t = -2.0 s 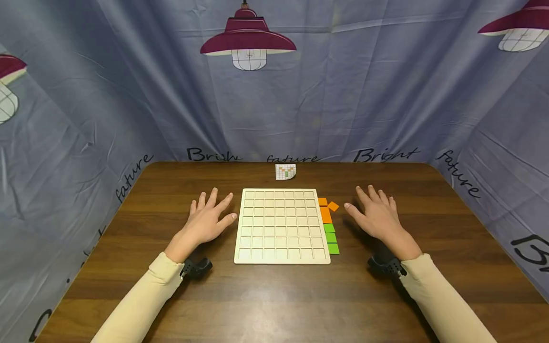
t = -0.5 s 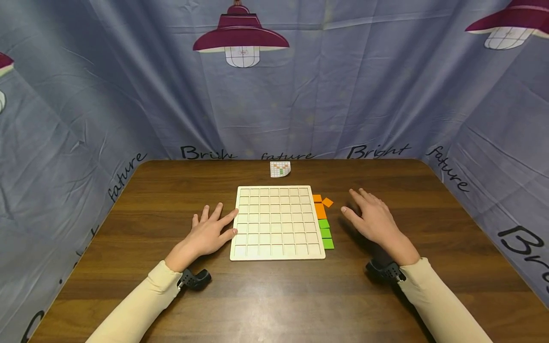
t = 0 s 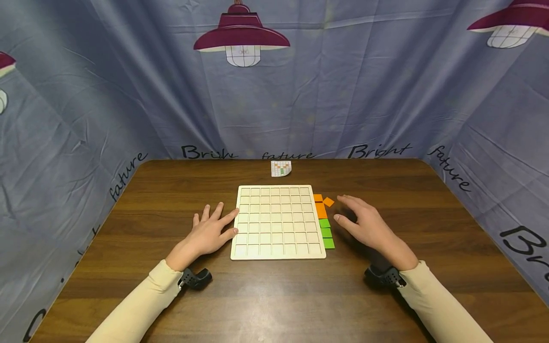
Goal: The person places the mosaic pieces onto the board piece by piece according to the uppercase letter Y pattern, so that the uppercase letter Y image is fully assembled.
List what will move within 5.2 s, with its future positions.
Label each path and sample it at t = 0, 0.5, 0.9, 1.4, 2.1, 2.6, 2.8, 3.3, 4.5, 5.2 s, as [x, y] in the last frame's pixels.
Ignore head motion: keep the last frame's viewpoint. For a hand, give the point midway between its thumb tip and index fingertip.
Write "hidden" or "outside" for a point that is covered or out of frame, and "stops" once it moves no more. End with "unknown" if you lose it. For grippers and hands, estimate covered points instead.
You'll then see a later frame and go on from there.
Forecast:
green square mosaic tile: [329, 243] [329, 243] [329, 243] [329, 243] [329, 243] [329, 246] [329, 246] [330, 248] [327, 241] [292, 237]
right hand: [342, 207] [335, 221] [335, 236] [334, 243] [335, 247] [334, 248] [334, 248] [332, 251] [328, 244] [294, 240]

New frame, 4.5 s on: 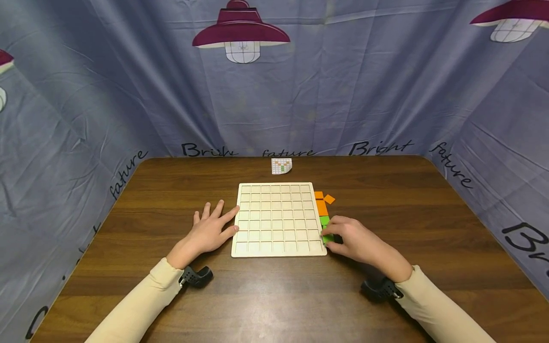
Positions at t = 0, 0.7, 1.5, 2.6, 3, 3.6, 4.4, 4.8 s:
green square mosaic tile: [328, 238] [293, 235] [278, 234] stops
right hand: [329, 241] [295, 237] [280, 237] [279, 237] [279, 237] [285, 235] [322, 230] [333, 231]

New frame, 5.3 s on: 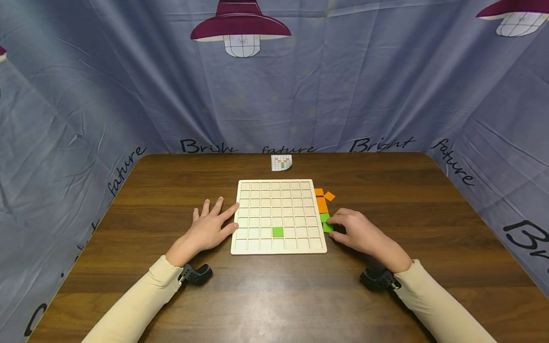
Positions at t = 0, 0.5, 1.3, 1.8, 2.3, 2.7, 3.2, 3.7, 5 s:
green square mosaic tile: [328, 228] [328, 231] [328, 231] [328, 231] [328, 230] [326, 227] [315, 222] [294, 219] [278, 220]
right hand: [334, 230] [329, 233] [329, 234] [329, 234] [330, 233] [327, 231] [313, 225] [294, 222] [278, 222]

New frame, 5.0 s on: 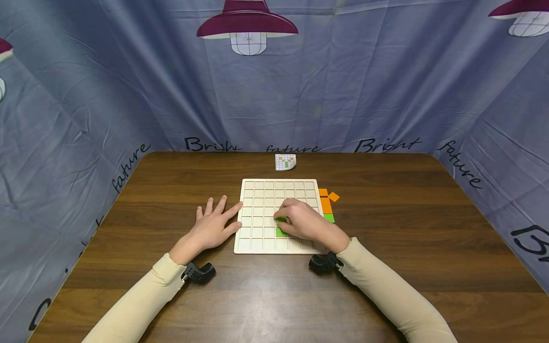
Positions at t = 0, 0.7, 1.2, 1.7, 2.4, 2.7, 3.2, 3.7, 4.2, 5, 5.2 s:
right hand: [282, 221] [281, 221] [281, 221] [281, 221] [302, 214] [319, 215] [334, 219] [335, 220] [335, 220] [332, 225] [332, 225]

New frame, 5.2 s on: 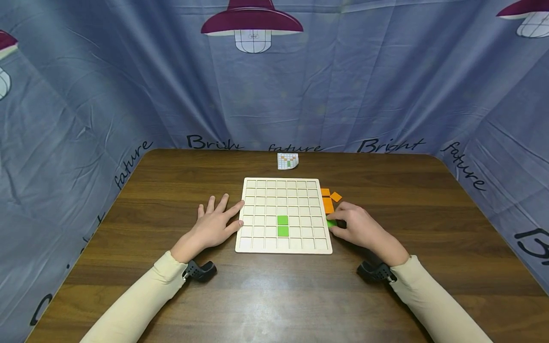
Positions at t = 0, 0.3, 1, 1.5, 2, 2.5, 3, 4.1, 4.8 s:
green square mosaic tile: [331, 223] [331, 223] [332, 222] [332, 222] [332, 223] [332, 222] [330, 221] [290, 209] [283, 209]
right hand: [334, 225] [334, 225] [333, 224] [334, 223] [333, 224] [334, 224] [332, 223] [289, 211] [283, 210]

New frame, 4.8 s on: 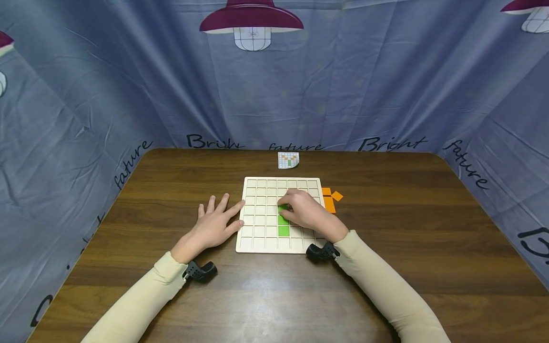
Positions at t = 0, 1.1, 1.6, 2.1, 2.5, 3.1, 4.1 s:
right hand: [283, 209] [283, 210] [283, 209] [284, 209] [284, 210] [284, 209] [329, 198]

